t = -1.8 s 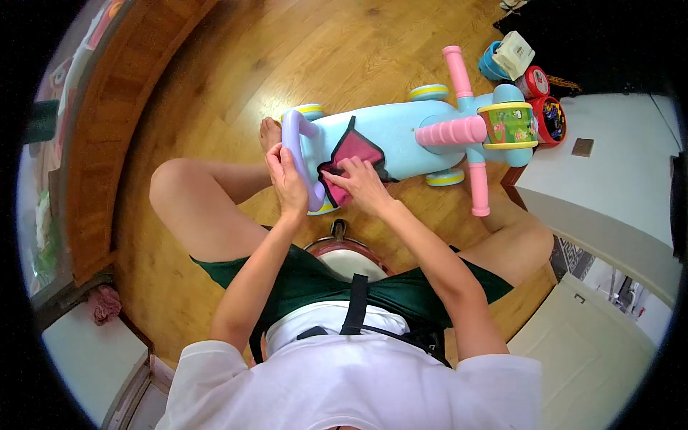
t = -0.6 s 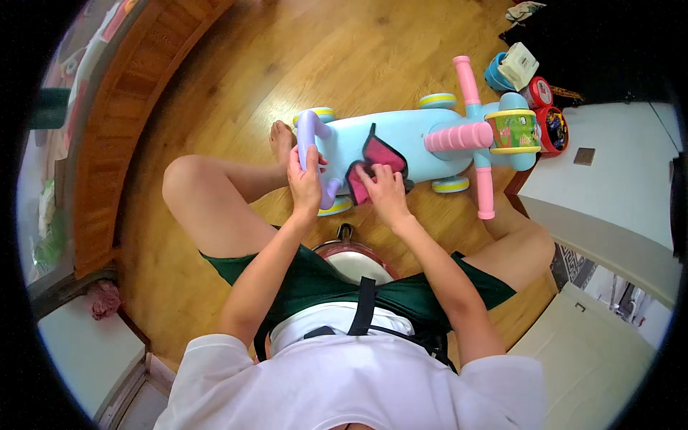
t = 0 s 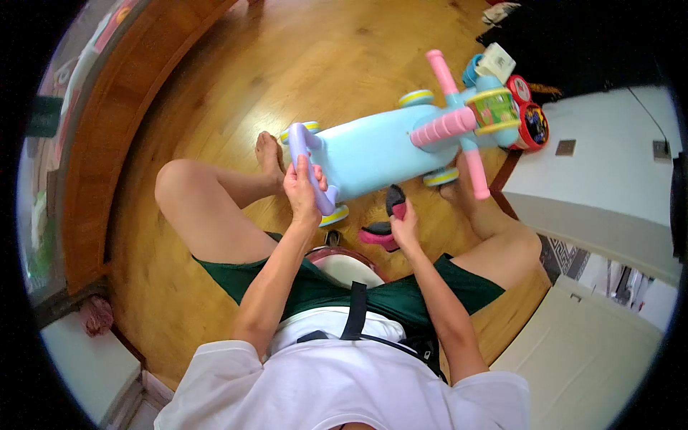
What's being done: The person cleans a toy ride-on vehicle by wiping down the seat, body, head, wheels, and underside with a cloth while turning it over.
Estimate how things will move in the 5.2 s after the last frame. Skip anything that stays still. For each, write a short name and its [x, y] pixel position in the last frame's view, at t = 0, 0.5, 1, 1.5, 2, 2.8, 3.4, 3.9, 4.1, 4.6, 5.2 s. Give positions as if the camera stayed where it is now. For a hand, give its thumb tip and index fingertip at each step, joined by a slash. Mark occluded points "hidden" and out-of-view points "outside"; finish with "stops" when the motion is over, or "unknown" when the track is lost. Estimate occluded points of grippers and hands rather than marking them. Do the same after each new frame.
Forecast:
light blue toy ride-on vehicle: [396, 145] [400, 146] [402, 134] [388, 126] [390, 125] [384, 134] [384, 134] [384, 134] [384, 134] [396, 133] [406, 137]
pink and dark gray cloth: [387, 224] [419, 182] [400, 162] [404, 157] [424, 162] [393, 174] [384, 172] [356, 172] [360, 173] [367, 168] [370, 158]
left hand: [301, 154]/[312, 156] [317, 187]/[325, 187] [349, 203]/[336, 209] [337, 206]/[327, 211] [337, 208]/[326, 213] [374, 229]/[383, 229] [121, 355]/[173, 387] [318, 159]/[323, 150] [337, 172]/[340, 166] [385, 167]/[347, 148] [381, 138]/[379, 118]
right hand: [391, 214]/[399, 196] [416, 170]/[427, 169] [380, 176]/[406, 156] [398, 156]/[421, 142] [428, 152]/[432, 138] [383, 199]/[380, 174] [387, 185]/[381, 156] [374, 180]/[380, 155] [374, 192]/[386, 169] [467, 162]/[486, 149] [467, 162]/[477, 155]

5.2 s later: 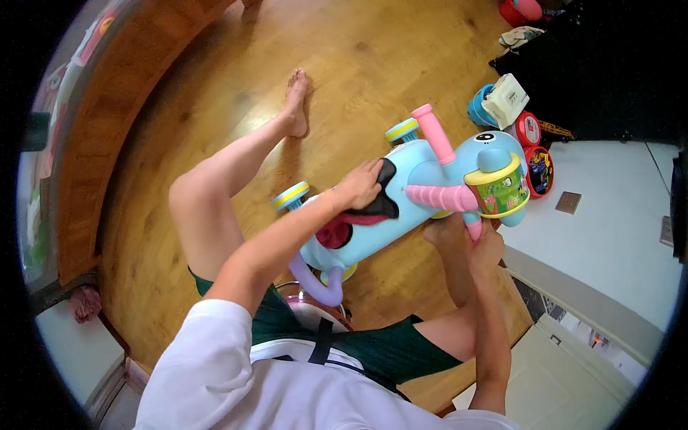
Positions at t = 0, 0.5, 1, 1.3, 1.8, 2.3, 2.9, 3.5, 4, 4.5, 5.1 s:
light blue toy ride-on vehicle: [402, 196] [404, 192] [406, 206] [411, 211] [416, 220] [418, 217] [418, 221] [420, 223] [420, 222] [424, 223] [418, 214]
pink and dark gray cloth: [363, 206] [407, 156] [375, 175] [358, 191] [358, 200] [357, 209] [358, 202] [362, 203] [356, 218] [384, 216] [371, 221]
left hand: [378, 186]/[379, 161] [434, 159]/[445, 154] [404, 175]/[425, 163] [376, 208]/[402, 193] [385, 209]/[407, 182] [377, 240]/[398, 218] [390, 210]/[407, 185] [395, 209]/[409, 184] [376, 231]/[386, 229] [372, 190]/[387, 185] [391, 193]/[383, 166]

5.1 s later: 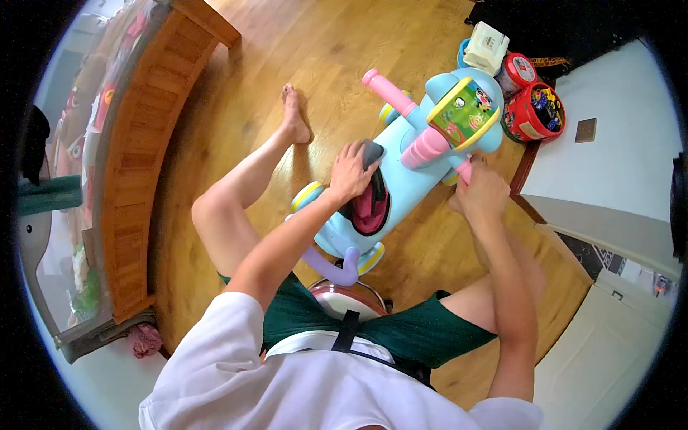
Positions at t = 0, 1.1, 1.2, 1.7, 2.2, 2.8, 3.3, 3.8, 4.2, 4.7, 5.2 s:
light blue toy ride-on vehicle: [397, 172] [395, 164] [395, 162] [402, 179] [404, 179] [411, 180] [410, 183] [410, 180] [412, 181] [405, 180] [411, 181]
pink and dark gray cloth: [368, 196] [400, 102] [388, 137] [359, 169] [351, 176] [352, 181] [351, 186] [349, 185] [348, 185] [355, 187] [347, 173]
left hand: [379, 164]/[365, 141] [430, 117]/[441, 108] [425, 121]/[436, 110] [366, 189]/[385, 175] [384, 188]/[394, 163] [393, 192]/[397, 162] [389, 197]/[396, 165] [390, 193]/[398, 162] [391, 189]/[399, 165] [388, 158]/[383, 144] [399, 164]/[395, 159]
right hand: [463, 176]/[472, 160] [460, 179]/[470, 180] [459, 179]/[468, 176] [464, 176]/[474, 166] stops

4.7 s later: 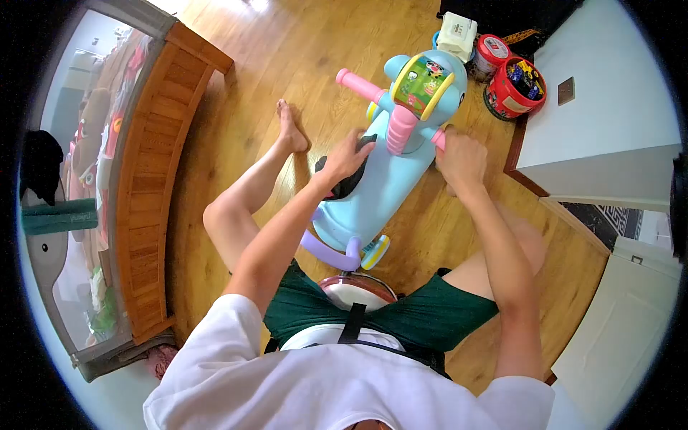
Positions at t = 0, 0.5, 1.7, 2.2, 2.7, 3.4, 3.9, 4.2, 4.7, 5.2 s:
pink and dark gray cloth: [345, 177] [336, 166] [339, 157] [343, 161] [343, 160] [344, 161] [343, 162] [347, 147] [357, 119] [336, 168]
left hand: [371, 146]/[366, 136] [383, 151]/[379, 148] [384, 141]/[381, 135] [382, 143]/[381, 138] [381, 142]/[379, 136] [382, 146]/[382, 141] [381, 143]/[382, 137] [367, 108]/[368, 103] [380, 133]/[391, 122] [351, 193]/[358, 189]

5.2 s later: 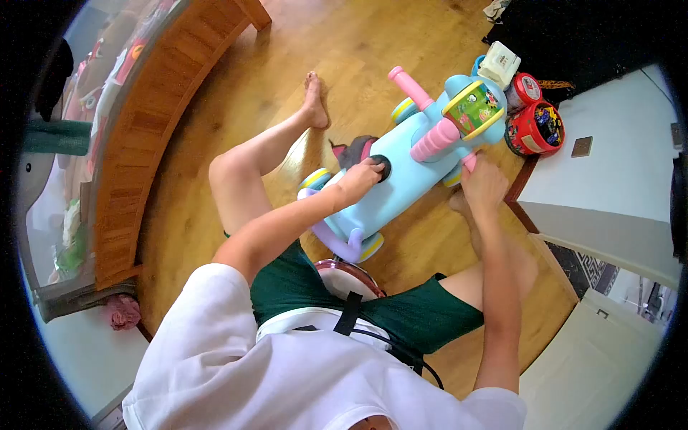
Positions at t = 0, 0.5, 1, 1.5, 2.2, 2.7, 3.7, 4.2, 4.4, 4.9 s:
light blue toy ride-on vehicle: [404, 164] [407, 170] [409, 168] [412, 168] [411, 168] [413, 167] [429, 171] [416, 161] [421, 164] [421, 154]
pink and dark gray cloth: [359, 155] [346, 171] [373, 205] [379, 208] [384, 219] [384, 208] [398, 188] [408, 190] [417, 184] [413, 192]
left hand: [368, 182]/[374, 180] [359, 210]/[366, 209] [406, 248]/[408, 249] [358, 171]/[352, 163] [371, 227]/[370, 216] [363, 203]/[365, 190] [411, 175]/[417, 161] [427, 203]/[438, 193] [447, 183]/[454, 173] [464, 153]/[464, 145]

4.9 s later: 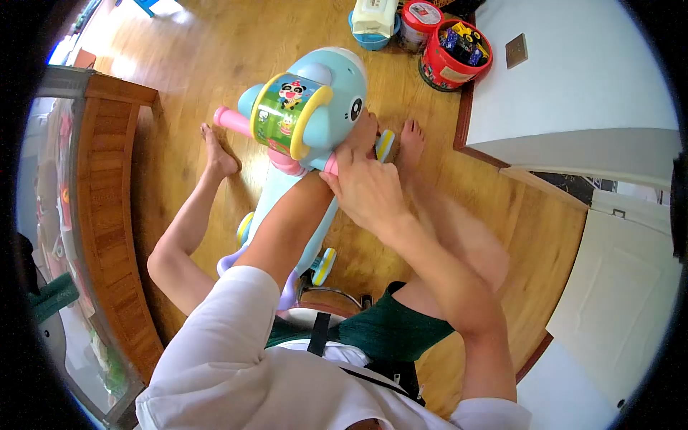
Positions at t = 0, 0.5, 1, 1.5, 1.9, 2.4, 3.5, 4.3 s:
light blue toy ride-on vehicle: [290, 180] [293, 193] [294, 201] [295, 199] [291, 194] [293, 199] [242, 234] [267, 209]
pink and dark gray cloth: [331, 203] [329, 216] [301, 267] [236, 173] [304, 200] [302, 241] [284, 284] [342, 154]
left hand: [370, 130]/[367, 121] [342, 223]/[351, 211] [301, 270]/[306, 255] [229, 157]/[217, 147] [318, 208]/[308, 201] [307, 242]/[303, 223] [256, 265]/[281, 252] [249, 265]/[236, 251]
right hand: [324, 173]/[346, 159] [328, 172]/[348, 159] [327, 173]/[349, 156] [329, 169]/[351, 151] [327, 168]/[350, 152] [330, 167]/[351, 147] [306, 254]/[314, 220] [350, 180]/[351, 139]

